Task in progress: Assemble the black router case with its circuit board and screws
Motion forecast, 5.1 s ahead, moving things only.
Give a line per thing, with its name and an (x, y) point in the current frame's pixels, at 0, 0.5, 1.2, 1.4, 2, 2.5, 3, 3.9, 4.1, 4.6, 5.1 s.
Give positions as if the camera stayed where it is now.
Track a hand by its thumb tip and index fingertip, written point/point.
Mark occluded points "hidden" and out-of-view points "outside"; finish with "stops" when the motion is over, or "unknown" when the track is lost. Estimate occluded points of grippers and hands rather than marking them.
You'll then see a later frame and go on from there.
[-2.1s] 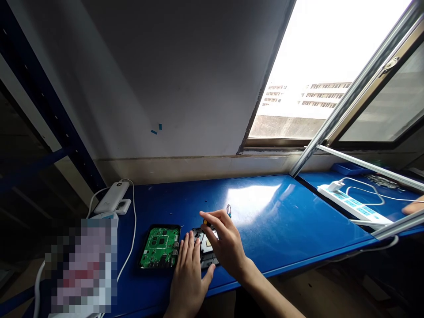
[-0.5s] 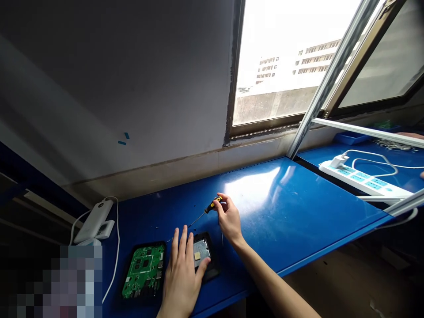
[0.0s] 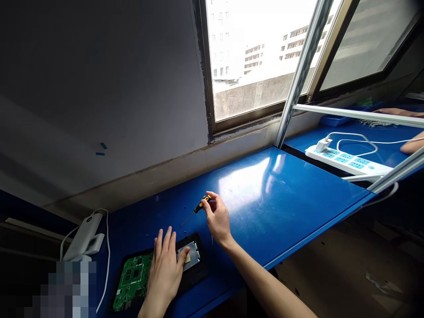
black and yellow screwdriver: (199, 208) (209, 218) (204, 218) stops
silver metal plate with yellow pad: (189, 256) (189, 256) (189, 255) (191, 255) (188, 260) (188, 246) (190, 263) (189, 260) (187, 259) (188, 258) (185, 255)
left hand: (188, 246)/(176, 231) (187, 283)/(180, 262) (184, 281)/(179, 264) (184, 280)/(180, 264) (181, 275)/(175, 259) (179, 264)/(171, 243) (181, 272)/(178, 251) (181, 268)/(177, 252) (179, 268)/(175, 251) (177, 261)/(181, 246) (187, 258)/(182, 241)
right hand: (204, 199)/(206, 193) (205, 209)/(205, 202) (189, 265)/(182, 239) (195, 273)/(184, 247) (192, 276)/(183, 253) (190, 266)/(186, 241) (190, 276)/(184, 253) (190, 275)/(189, 247) (192, 267)/(189, 245) (192, 269)/(189, 248) (189, 280)/(185, 239)

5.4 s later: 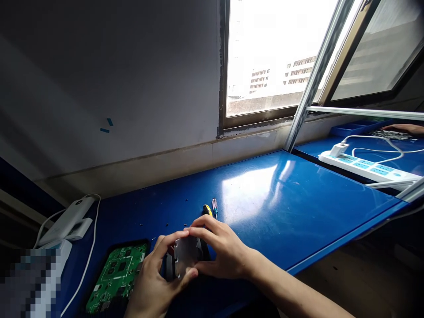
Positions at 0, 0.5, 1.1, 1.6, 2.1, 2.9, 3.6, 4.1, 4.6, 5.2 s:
black and yellow screwdriver: (207, 211) (207, 211) (207, 211) (207, 211) (207, 211) (207, 211) (209, 212) (200, 204) (208, 191) (206, 186)
left hand: (192, 262)/(185, 236) (175, 265)/(176, 242) (174, 259)/(180, 234) (189, 259)/(185, 232) (189, 269)/(184, 233) (180, 266)/(182, 247) (177, 267)/(184, 245) (181, 266)/(187, 240) (183, 262)/(186, 240) (188, 270)/(187, 242)
right hand: (190, 268)/(185, 232) (187, 273)/(185, 236) (187, 270)/(186, 237) (187, 277)/(187, 224) (187, 269)/(185, 233) (195, 268)/(189, 241) (203, 211)/(202, 206) (196, 202)/(197, 198) (208, 179)/(213, 172) (204, 182)/(214, 177)

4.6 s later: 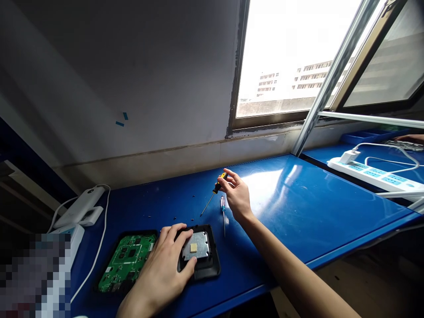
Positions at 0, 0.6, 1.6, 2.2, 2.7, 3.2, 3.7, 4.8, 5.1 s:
black and yellow screwdriver: (217, 188) (214, 183) (209, 200) (210, 202) (210, 202) (226, 202) (221, 209) (215, 211) (200, 210)
left hand: (191, 254)/(193, 234) (196, 262)/(195, 235) (203, 276)/(197, 252) (202, 273)/(197, 251) (210, 258)/(202, 235) (207, 257)/(203, 235) (206, 256)/(203, 235) (204, 255)/(199, 236) (202, 254)/(199, 238)
right hand: (219, 176)/(222, 170) (214, 179)/(223, 175) (209, 184)/(212, 179) (208, 186)/(212, 182) (208, 186)/(212, 182) (230, 191)/(239, 183) (226, 202)/(237, 192) (220, 205)/(227, 191) (201, 209)/(200, 193)

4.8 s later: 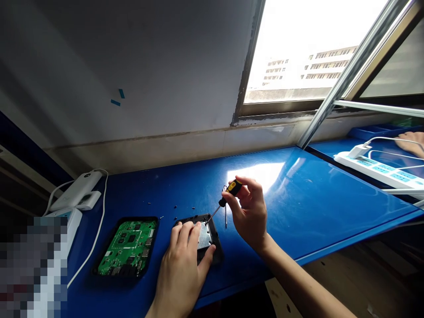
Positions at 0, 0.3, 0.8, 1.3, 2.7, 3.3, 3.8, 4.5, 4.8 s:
black and yellow screwdriver: (223, 201) (209, 199) (206, 195) (208, 203) stops
left hand: (206, 243)/(201, 225) (204, 242)/(201, 226) (198, 256)/(197, 239) (196, 256)/(197, 239) (198, 255)/(197, 238) stops
right hand: (225, 195)/(235, 180) (206, 198)/(207, 182) (195, 195)/(198, 179) (201, 196)/(203, 186) (212, 195)/(203, 182) (217, 190)/(205, 176) (212, 191)/(205, 174) (212, 192)/(207, 179) (211, 190)/(210, 174)

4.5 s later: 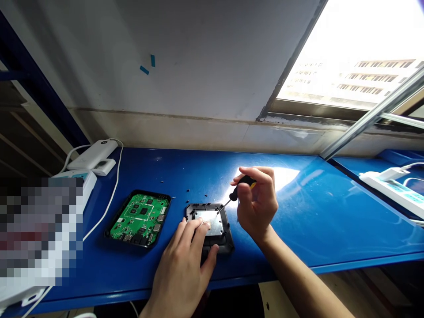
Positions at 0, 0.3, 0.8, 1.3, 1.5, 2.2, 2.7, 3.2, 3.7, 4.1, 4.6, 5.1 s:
black and yellow screwdriver: (235, 195) (234, 194) (234, 195) (231, 194) (231, 195) (219, 182) (216, 182) (253, 193) (259, 207) stops
left hand: (212, 242)/(211, 226) (212, 242)/(211, 226) (211, 243)/(210, 227) (212, 243)/(211, 227) (212, 243)/(211, 226) (210, 242)/(210, 225) (210, 241)/(210, 224) (211, 243)/(211, 226) (216, 248)/(216, 231) (218, 252)/(221, 237) (218, 249)/(225, 234) (218, 248)/(225, 234)
right hand: (241, 181)/(240, 166) (238, 180)/(247, 162) (241, 181)/(240, 169) (238, 182)/(241, 162) (233, 181)/(237, 165) (231, 173)/(238, 164) (224, 173)/(231, 167) (267, 181)/(270, 174) (272, 195)/(274, 188) stops

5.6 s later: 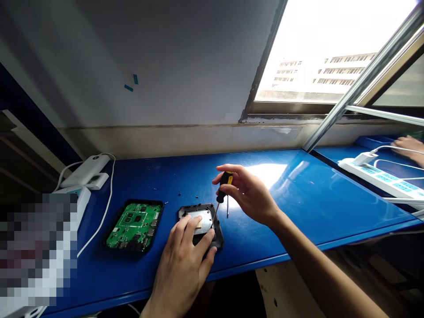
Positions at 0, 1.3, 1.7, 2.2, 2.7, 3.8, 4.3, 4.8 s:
black and yellow screwdriver: (221, 196) (224, 207) (223, 205) (219, 205) (218, 208) (216, 208) (216, 214) (214, 209)
left hand: (208, 244)/(215, 231) (207, 245)/(210, 231) (205, 243)/(211, 231) (204, 243)/(209, 230) (196, 234)/(196, 222) (181, 234)/(194, 227) (177, 238)/(195, 228) (179, 238)/(194, 229)
right hand: (222, 186)/(218, 171) (228, 199)/(225, 184) (227, 198)/(222, 181) (223, 199)/(216, 181) (225, 195)/(214, 181) (219, 198)/(216, 176) (218, 200)/(214, 186) (224, 197)/(215, 174)

